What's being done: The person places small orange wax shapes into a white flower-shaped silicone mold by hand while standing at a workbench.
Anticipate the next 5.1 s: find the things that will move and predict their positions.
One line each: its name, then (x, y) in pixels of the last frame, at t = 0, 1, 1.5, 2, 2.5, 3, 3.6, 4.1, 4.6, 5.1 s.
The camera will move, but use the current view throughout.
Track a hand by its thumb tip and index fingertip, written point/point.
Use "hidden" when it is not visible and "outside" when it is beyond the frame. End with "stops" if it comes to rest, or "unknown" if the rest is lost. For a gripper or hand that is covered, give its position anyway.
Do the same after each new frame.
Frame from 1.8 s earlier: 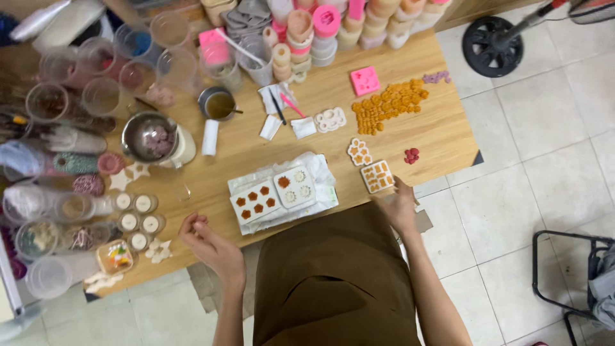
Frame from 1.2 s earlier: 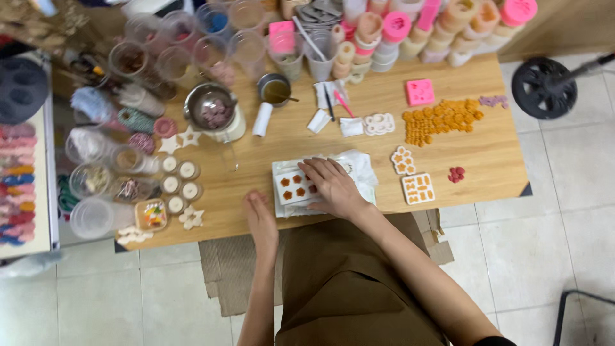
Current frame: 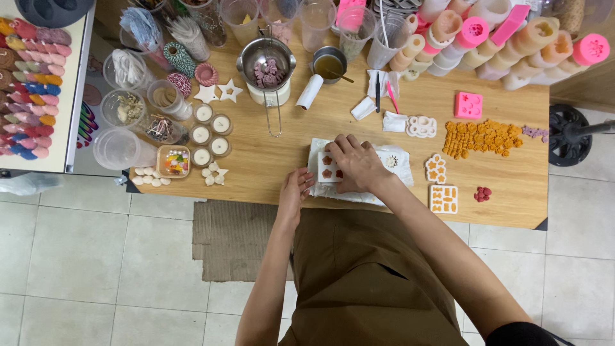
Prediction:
white rectangular six-flower mold: (332, 167) (322, 166) (333, 173) (400, 183) (471, 213) (479, 217) (507, 217) (509, 201) (510, 199) (516, 202)
left hand: (295, 171)/(307, 169) (296, 166)/(309, 163) (306, 164)/(316, 161) (376, 162)/(387, 163) (441, 189)/(446, 197) (418, 205)/(419, 212) (402, 201)/(404, 207) (382, 198)/(382, 203) (384, 200)/(385, 203) (362, 173)/(359, 164)
right hand: (342, 189)/(330, 150) (330, 188)/(321, 148) (332, 153)/(338, 155) (418, 165)/(403, 166) (499, 206)/(481, 202) (498, 215)/(485, 212) (527, 224)/(516, 219) (529, 207)/(520, 202) (535, 200)/(517, 204) (486, 195)/(482, 189)

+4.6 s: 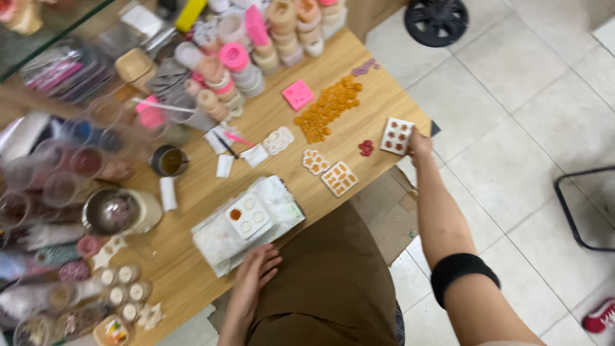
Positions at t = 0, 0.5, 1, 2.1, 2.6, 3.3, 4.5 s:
white square four-cavity mold: (247, 216) (247, 216) (245, 220) (303, 203) (344, 189) (324, 196) (318, 192)
left hand: (259, 252)/(270, 246) (228, 243)/(227, 234) (226, 237)/(225, 225) (279, 210)/(282, 200) (279, 220)/(286, 213) (264, 236)/(273, 229) (260, 240)/(269, 233)
right hand: (413, 122)/(407, 133) (344, 171)/(342, 165) (270, 192)/(264, 193) (322, 188)/(315, 190) (363, 183)/(352, 184) (341, 196)/(333, 194) (334, 198)/(336, 203)

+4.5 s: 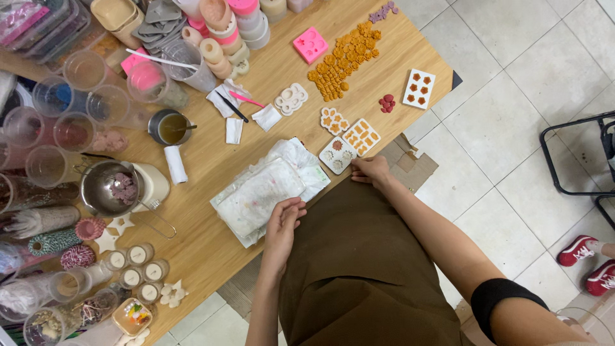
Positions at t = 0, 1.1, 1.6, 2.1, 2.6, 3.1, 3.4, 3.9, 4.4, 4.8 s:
white flower-shaped silicone mold: (334, 121) (334, 121) (334, 121) (334, 121) (334, 121) (334, 121) (332, 120) (324, 126) (298, 120) (303, 153)
left hand: (293, 207)/(300, 200) (297, 209)/(303, 202) (307, 208)/(312, 201) (312, 203)/(317, 196) (313, 199)/(318, 194) (306, 198)/(311, 192) (302, 200)/(306, 195) (286, 205)/(290, 198) (279, 193)/(283, 184) (300, 160)/(296, 152)
right hand: (352, 160)/(353, 165) (406, 172)/(404, 178) (363, 158)/(372, 124) (361, 159)/(366, 121) (360, 154)/(354, 125) (350, 146)/(348, 120) (328, 134)/(337, 103) (321, 128)/(324, 118) (314, 113)/(305, 101) (306, 139)/(293, 119)

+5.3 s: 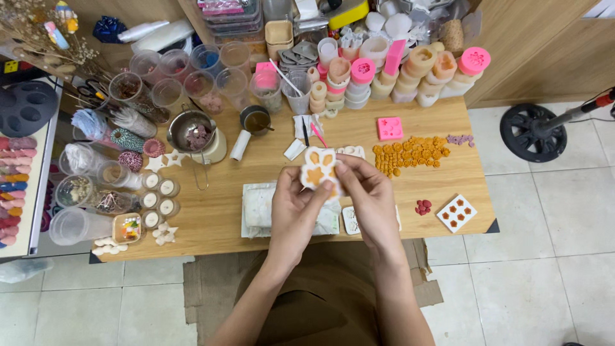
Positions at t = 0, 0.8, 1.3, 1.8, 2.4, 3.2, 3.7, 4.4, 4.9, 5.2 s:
white flower-shaped silicone mold: (321, 172) (297, 174) (289, 178) (291, 176) (296, 190) (297, 195) (294, 184) (291, 188) (265, 193) (265, 210)
small orange wax shape: (314, 158) (294, 156) (285, 159) (288, 158) (292, 169) (291, 174) (284, 165) (281, 164) (348, 177) (395, 184)
small orange wax shape: (327, 160) hidden hidden hidden (301, 178) (303, 181) (296, 169) (274, 177) (263, 180) (265, 197)
left hand: (327, 181)/(315, 167) (285, 151)/(291, 151) (276, 151)/(286, 154) (281, 152)/(286, 155) (285, 164)/(291, 168) (284, 164)/(295, 168) (283, 161)/(290, 167) (282, 169)/(286, 176) (243, 176)/(251, 181) (246, 190)/(255, 194)
right hand: (341, 169)/(332, 159) (305, 152)/(303, 156) (299, 154)/(295, 163) (298, 153)/(298, 154) (302, 162)/(299, 169) (301, 164)/(297, 171) (291, 158)/(300, 146) (288, 171)/(288, 160) (353, 181)/(352, 177) (398, 185)/(397, 182)

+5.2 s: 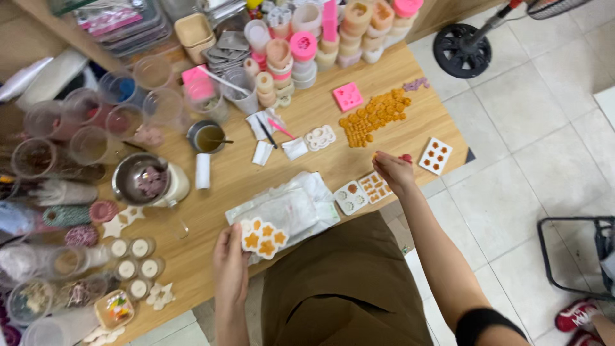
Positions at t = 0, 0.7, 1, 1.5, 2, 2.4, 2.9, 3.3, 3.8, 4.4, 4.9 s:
white flower-shaped silicone mold: (262, 238) (279, 229) (283, 223) (290, 219) (312, 188) (316, 213) (306, 221) (315, 227) (317, 234) (318, 226) (319, 234)
small orange wax shape: (376, 156) (383, 138) (377, 136) (375, 132) hidden hidden hidden hidden hidden hidden hidden
small orange wax shape: (257, 225) (275, 216) (280, 210) (285, 206) (302, 179) (305, 202) (298, 208) (307, 212) (308, 216) (313, 212) (312, 220)
left hand: (234, 227)/(244, 225) (253, 215)/(260, 217) (258, 209)/(265, 211) (264, 205)/(273, 208) (282, 191)/(288, 188) (297, 203)/(298, 199) (285, 203)/(294, 199) (298, 204)/(305, 208) (297, 206)/(307, 209) (305, 209)/(308, 211) (303, 210)/(313, 212)
right hand: (379, 155)/(376, 152) (388, 136)/(389, 132) (383, 135)/(383, 131) (389, 133)/(391, 128) (328, 190)/(321, 171) (315, 199)/(309, 192) (307, 202)/(302, 204) (313, 201)/(309, 203) (315, 203)/(312, 206) (324, 210)/(321, 208) (324, 216)/(318, 220)

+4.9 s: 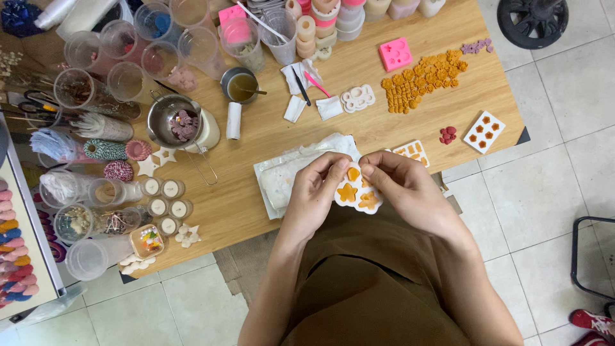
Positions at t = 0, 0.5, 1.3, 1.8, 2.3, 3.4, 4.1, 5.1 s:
white flower-shaped silicone mold: (357, 189) (364, 190) (357, 178) (349, 182) (344, 179) (349, 179) (349, 180) (310, 133)
small orange wax shape: (353, 174) (359, 174) (405, 132) (433, 106) (434, 93) (428, 93) (427, 94) hidden
left hand: (345, 162)/(354, 166) (349, 163)/(355, 170) (337, 162)/(341, 169) (329, 166)/(334, 173) (324, 163)/(329, 170) (331, 163)/(336, 169) (330, 164)/(335, 170) (282, 147)/(286, 129)
right hand: (366, 171)/(358, 175) (371, 169)/(363, 169) (408, 141)/(405, 133) (433, 107)/(436, 107) (430, 99)/(433, 93) (428, 98)/(432, 93) (430, 106)/(440, 97) (335, 141)/(336, 107)

